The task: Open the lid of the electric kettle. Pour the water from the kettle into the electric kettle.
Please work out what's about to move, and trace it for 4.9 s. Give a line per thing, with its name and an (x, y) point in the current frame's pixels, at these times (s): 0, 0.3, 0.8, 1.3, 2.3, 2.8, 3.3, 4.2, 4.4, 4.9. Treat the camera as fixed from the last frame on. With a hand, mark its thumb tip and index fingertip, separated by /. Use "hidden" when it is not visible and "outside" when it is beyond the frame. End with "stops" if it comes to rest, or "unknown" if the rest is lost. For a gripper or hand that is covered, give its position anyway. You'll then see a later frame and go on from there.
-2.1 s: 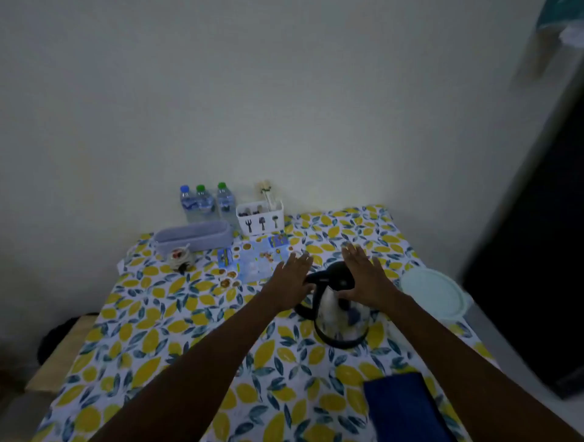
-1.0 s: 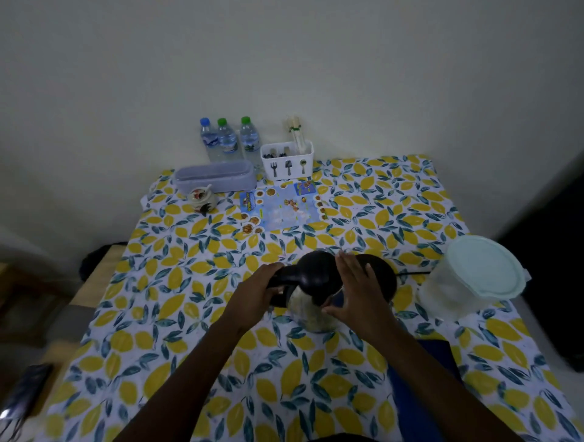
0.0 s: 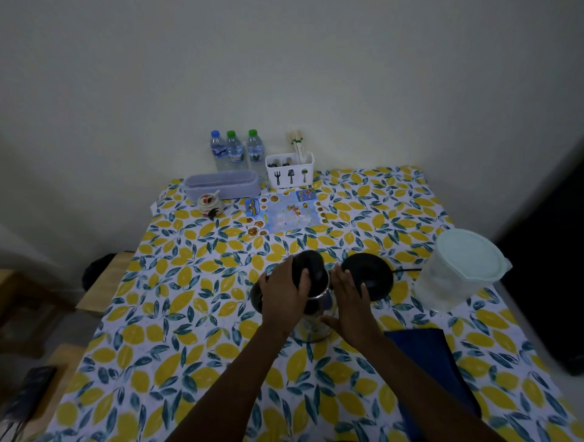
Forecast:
clear plastic pitcher with mint lid: (458, 270) (458, 270) (458, 270) (458, 270) (458, 271) (450, 282) (389, 269) (366, 255) stops
left hand: (299, 268)/(291, 255) (258, 275)/(268, 273) (299, 294)/(296, 271) (429, 296)/(428, 271) (474, 289)/(484, 251) (457, 305)/(480, 265) (404, 296)/(411, 240) (369, 277)/(348, 230) (368, 277)/(347, 230) (374, 273)/(347, 229)
right hand: (316, 314)/(335, 271) (314, 316)/(333, 272) (347, 328)/(370, 292) (478, 322)/(503, 300) (496, 246)/(482, 266) (483, 267)/(497, 288) (416, 236)/(424, 255) (357, 217)/(380, 233) (355, 218)/(375, 231) (358, 213)/(387, 220)

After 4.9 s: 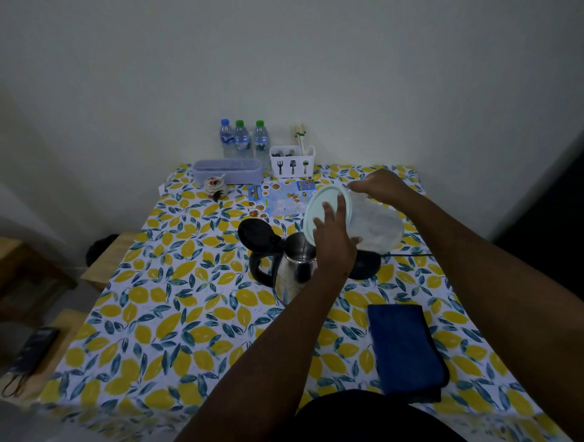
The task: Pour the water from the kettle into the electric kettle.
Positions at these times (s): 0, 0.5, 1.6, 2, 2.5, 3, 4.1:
clear plastic pitcher with mint lid: (357, 223) (356, 222) (353, 226) (355, 228) (385, 246) (441, 249) (437, 250)
left hand: (359, 238)/(339, 199) (358, 238)/(336, 197) (355, 242)/(333, 200) (357, 245)/(345, 199) (391, 261)/(409, 222) (442, 260)/(468, 237) (409, 269)/(417, 246)
right hand: (349, 187)/(373, 192) (346, 187)/(371, 190) (343, 190)/(368, 194) (353, 189)/(369, 206) (415, 221)/(415, 233) (472, 240)/(466, 250) (433, 279)/(462, 255)

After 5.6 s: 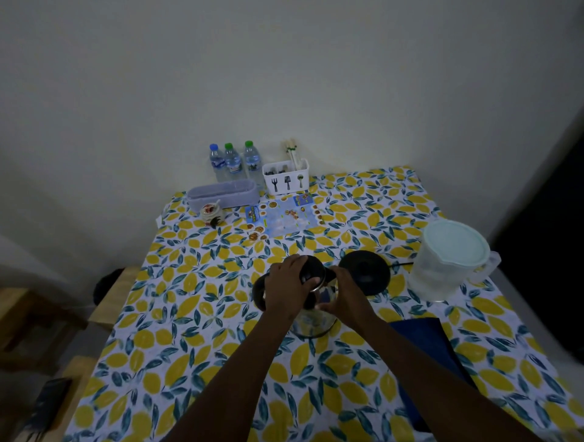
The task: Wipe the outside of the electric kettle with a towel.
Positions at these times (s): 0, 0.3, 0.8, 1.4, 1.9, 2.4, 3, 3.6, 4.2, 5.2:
steel electric kettle with black lid and handle: (310, 300) (312, 299) (311, 295) (311, 295) (311, 295) (300, 301) (307, 296) (306, 295) (304, 291) (300, 289)
dark blue towel: (433, 360) (433, 360) (433, 360) (426, 368) (365, 293) (314, 276) (320, 272) (337, 287) (317, 317) (313, 312)
left hand: (316, 277)/(303, 256) (317, 277)/(309, 257) (373, 337)/(372, 316) (369, 345)/(367, 327) (299, 289)/(293, 276) (291, 279)/(280, 278) (288, 278)/(285, 274) (283, 279)/(281, 273) stops
right hand: (313, 305)/(327, 271) (320, 307)/(331, 270) (397, 357)/(404, 332) (412, 355)/(410, 340) (358, 282)/(353, 262) (299, 269)/(298, 255) (289, 250)/(291, 255) (328, 262)/(319, 264) (301, 326)/(333, 307) (306, 318)/(327, 292)

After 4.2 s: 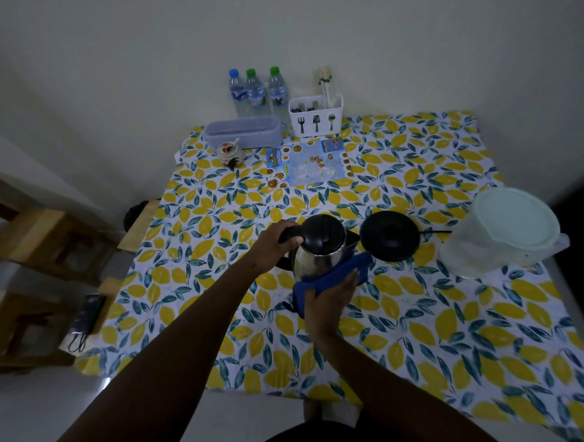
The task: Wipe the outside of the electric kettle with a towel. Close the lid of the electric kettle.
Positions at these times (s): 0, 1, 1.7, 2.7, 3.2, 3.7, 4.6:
steel electric kettle with black lid and handle: (320, 252) (316, 249) (324, 257) (324, 257) (316, 256) (364, 216) (398, 212)
dark blue towel: (330, 283) (325, 280) (441, 309) (447, 327) stops
left hand: (301, 239)/(299, 228) (299, 242)/(299, 228) (382, 314)/(383, 287) (307, 271)/(303, 251) (283, 248)/(278, 229) (330, 202)/(329, 191) (365, 199)/(368, 188)
right hand: (312, 287)/(350, 271) (318, 281)/(345, 257) (426, 329)/(448, 297) (337, 278)/(350, 237) (310, 265)/(322, 219) (362, 223)/(380, 174) (396, 216)/(413, 171)

